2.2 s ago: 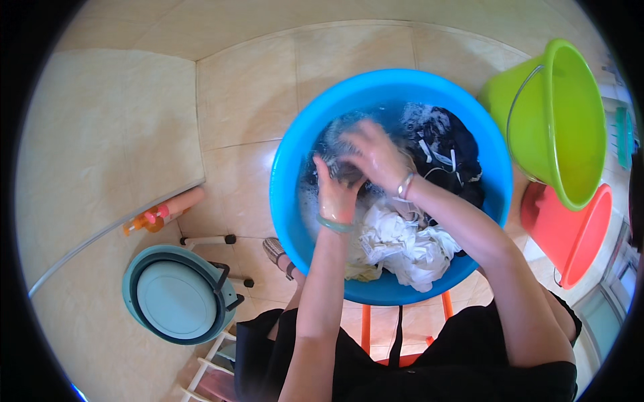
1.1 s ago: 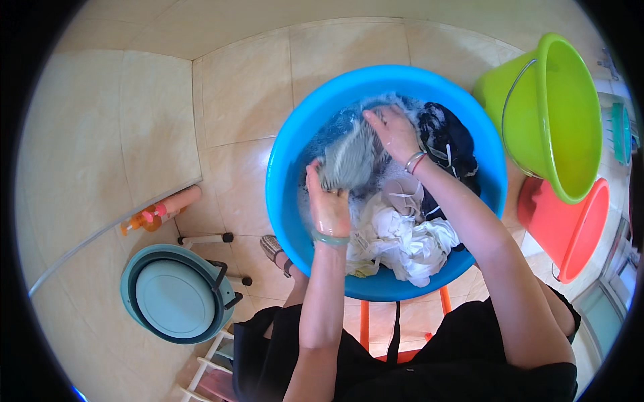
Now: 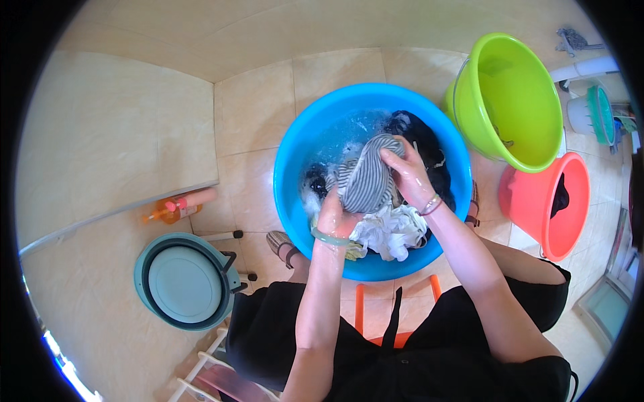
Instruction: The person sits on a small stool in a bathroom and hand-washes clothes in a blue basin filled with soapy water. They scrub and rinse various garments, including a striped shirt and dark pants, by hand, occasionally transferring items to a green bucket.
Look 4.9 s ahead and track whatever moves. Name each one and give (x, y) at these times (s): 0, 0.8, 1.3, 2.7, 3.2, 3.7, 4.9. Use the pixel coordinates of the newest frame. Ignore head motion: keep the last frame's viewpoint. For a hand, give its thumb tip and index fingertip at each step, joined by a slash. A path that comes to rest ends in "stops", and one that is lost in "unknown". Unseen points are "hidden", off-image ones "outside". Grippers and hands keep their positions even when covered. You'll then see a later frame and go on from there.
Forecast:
grey and white striped garment: (368, 176) (377, 190) (380, 203) (371, 208) (392, 189) (484, 130) (496, 126)
left hand: (341, 177)/(357, 169) (336, 204)/(362, 182) (402, 223)/(400, 218) (390, 244)/(379, 220) (328, 188)/(351, 179) (502, 139)/(502, 121) (361, 225)/(358, 217)
right hand: (383, 153)/(381, 139) (393, 187)/(395, 162) (405, 184)/(384, 188) (388, 175)/(363, 195) (481, 136)/(436, 162) (550, 153)/(542, 126) (388, 185)/(392, 178)

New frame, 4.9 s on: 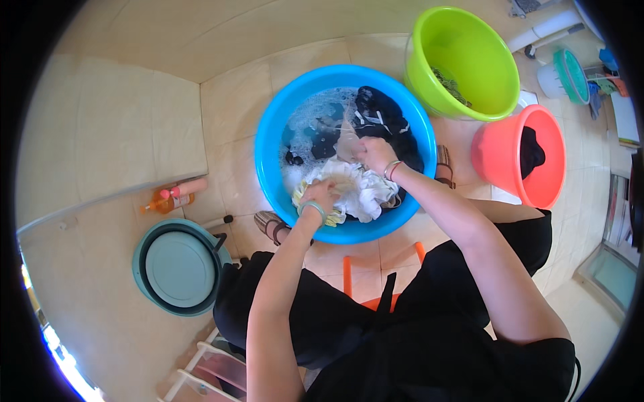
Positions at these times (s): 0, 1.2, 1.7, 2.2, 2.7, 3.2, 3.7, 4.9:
beige underwear: (349, 144) (342, 131) (329, 131) (314, 157) (305, 159) (309, 140) (318, 145) (334, 145)
left hand: (337, 194)/(334, 188) (320, 156)/(309, 146) (328, 164)/(318, 148) (292, 150)/(294, 145) (278, 146)/(297, 139) (282, 148)/(285, 147) (303, 143)/(296, 146) (320, 153)/(334, 144)
right hand: (358, 153)/(361, 148) (364, 88)/(361, 91) (346, 108)/(342, 110) (335, 142)/(342, 134) (319, 129)/(324, 138) (333, 116)/(335, 111) (330, 122)/(337, 115) (322, 154)/(329, 159)

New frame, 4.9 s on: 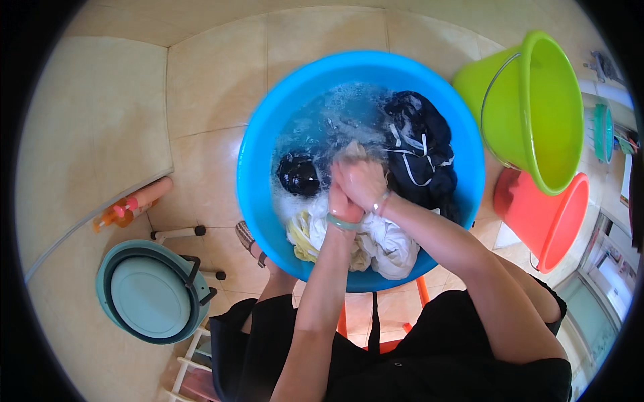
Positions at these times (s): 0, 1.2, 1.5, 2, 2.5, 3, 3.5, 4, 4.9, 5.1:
beige underwear: (353, 157) (347, 159) (350, 160) (355, 167) (354, 171) (337, 145) (366, 171) (372, 177) (408, 196) (402, 198)
left hand: (332, 164)/(353, 154) (332, 170)/(354, 160) (335, 167)/(357, 158) (337, 167)/(363, 158) (330, 170)/(353, 158) (305, 152)/(328, 137) (367, 187)/(366, 161) (385, 209)/(397, 176) (431, 244)/(460, 242) (448, 266)/(447, 268)
right hand: (337, 169)/(344, 174) (338, 170)/(349, 177) (337, 162)/(345, 163) (336, 147)/(342, 149) (332, 156)/(338, 158) (342, 161)/(346, 158) (390, 166)/(368, 149) (399, 182)/(392, 164) (440, 234)/(416, 203) (419, 257)/(379, 193)

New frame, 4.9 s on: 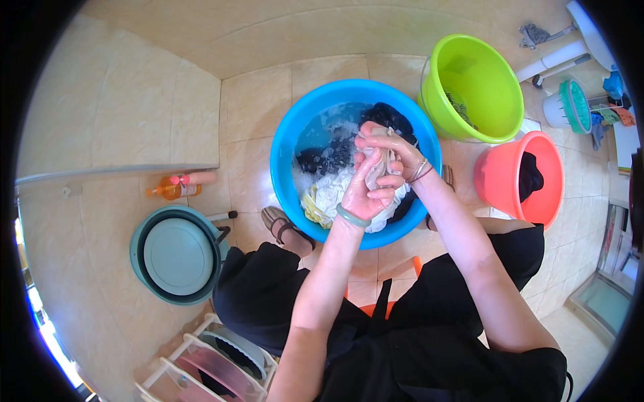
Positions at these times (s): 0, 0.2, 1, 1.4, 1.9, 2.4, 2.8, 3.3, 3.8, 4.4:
beige underwear: (378, 159) (371, 157) (363, 150) (357, 140) (408, 111) (463, 101) stops
black padded bra: (322, 159) (322, 159) (322, 159) (322, 159) (322, 159) (322, 159) (322, 159) (324, 158) (324, 156) (323, 132)
left hand: (373, 152)/(394, 152) (386, 162)/(392, 171) (377, 168)/(371, 165) (377, 166)/(368, 147) (410, 86)/(416, 87) (461, 60)/(461, 69) (363, 81)/(368, 82) (326, 170)/(306, 145) (325, 163)/(324, 141) (316, 143)/(321, 92)
right hand: (372, 140)/(361, 132) (354, 139)/(336, 121) (341, 109)/(353, 137) (355, 110)/(346, 125) (444, 98)/(418, 102) (502, 110)/(471, 100) (441, 97)/(420, 90) (336, 168)/(332, 148) (334, 163)/(328, 152) (357, 133)/(340, 122)

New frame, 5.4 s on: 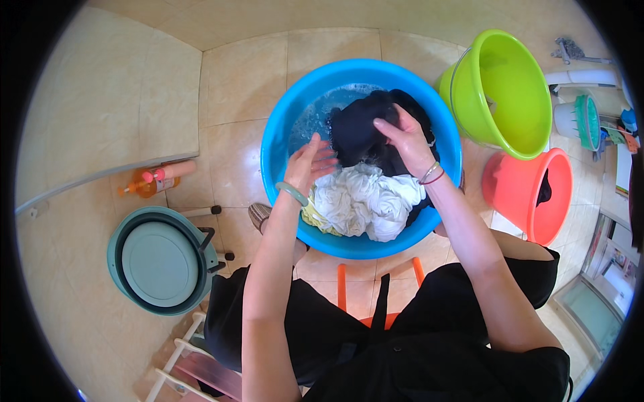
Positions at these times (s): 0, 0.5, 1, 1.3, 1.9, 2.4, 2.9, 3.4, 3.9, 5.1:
black padded bra: (361, 128) (348, 162) (314, 152) (316, 155) (323, 142) (320, 139) (360, 155) (361, 157) (354, 153) (354, 154)
left hand: (320, 133)/(325, 139) (327, 172)/(320, 135) (301, 149)/(299, 136) (293, 145)/(305, 131) (309, 158)/(301, 160) (318, 147)/(320, 135) (346, 166)/(363, 157) (342, 171)/(361, 161) (337, 174)/(356, 163) (336, 174)/(354, 162)
right hand: (377, 122)/(374, 115) (356, 166)/(338, 163) (352, 148)/(350, 161) (341, 136)/(331, 141) (348, 127)/(365, 121) (348, 148)/(364, 147) (342, 146)/(351, 151) (339, 153)/(349, 158) (340, 167)/(350, 173) (344, 174)/(354, 180)

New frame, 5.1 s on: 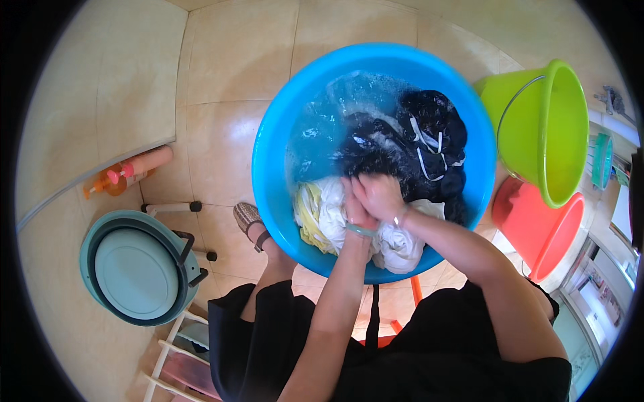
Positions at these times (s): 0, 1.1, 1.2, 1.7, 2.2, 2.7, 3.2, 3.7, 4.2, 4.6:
black padded bra: (372, 159) (378, 169) (375, 165) (374, 156) (369, 156) (382, 172) (369, 146) (379, 153) (371, 152) (385, 177)
left hand: (345, 175)/(368, 164) (347, 175)/(369, 164) (347, 179)/(369, 167) (346, 178)/(366, 167) (351, 172)/(375, 160) (349, 172)/(374, 162) (352, 170)/(378, 166) (351, 172)/(373, 162) (351, 165)/(374, 154) (342, 157)/(384, 154)
right hand: (356, 180)/(367, 188) (362, 202)/(373, 205) (363, 199)/(372, 203) (355, 183)/(365, 187) (343, 142)/(352, 145) (370, 206)/(380, 211) (350, 144)/(356, 147) (358, 167)/(367, 171) (346, 150)/(354, 142) (404, 209)/(408, 201)

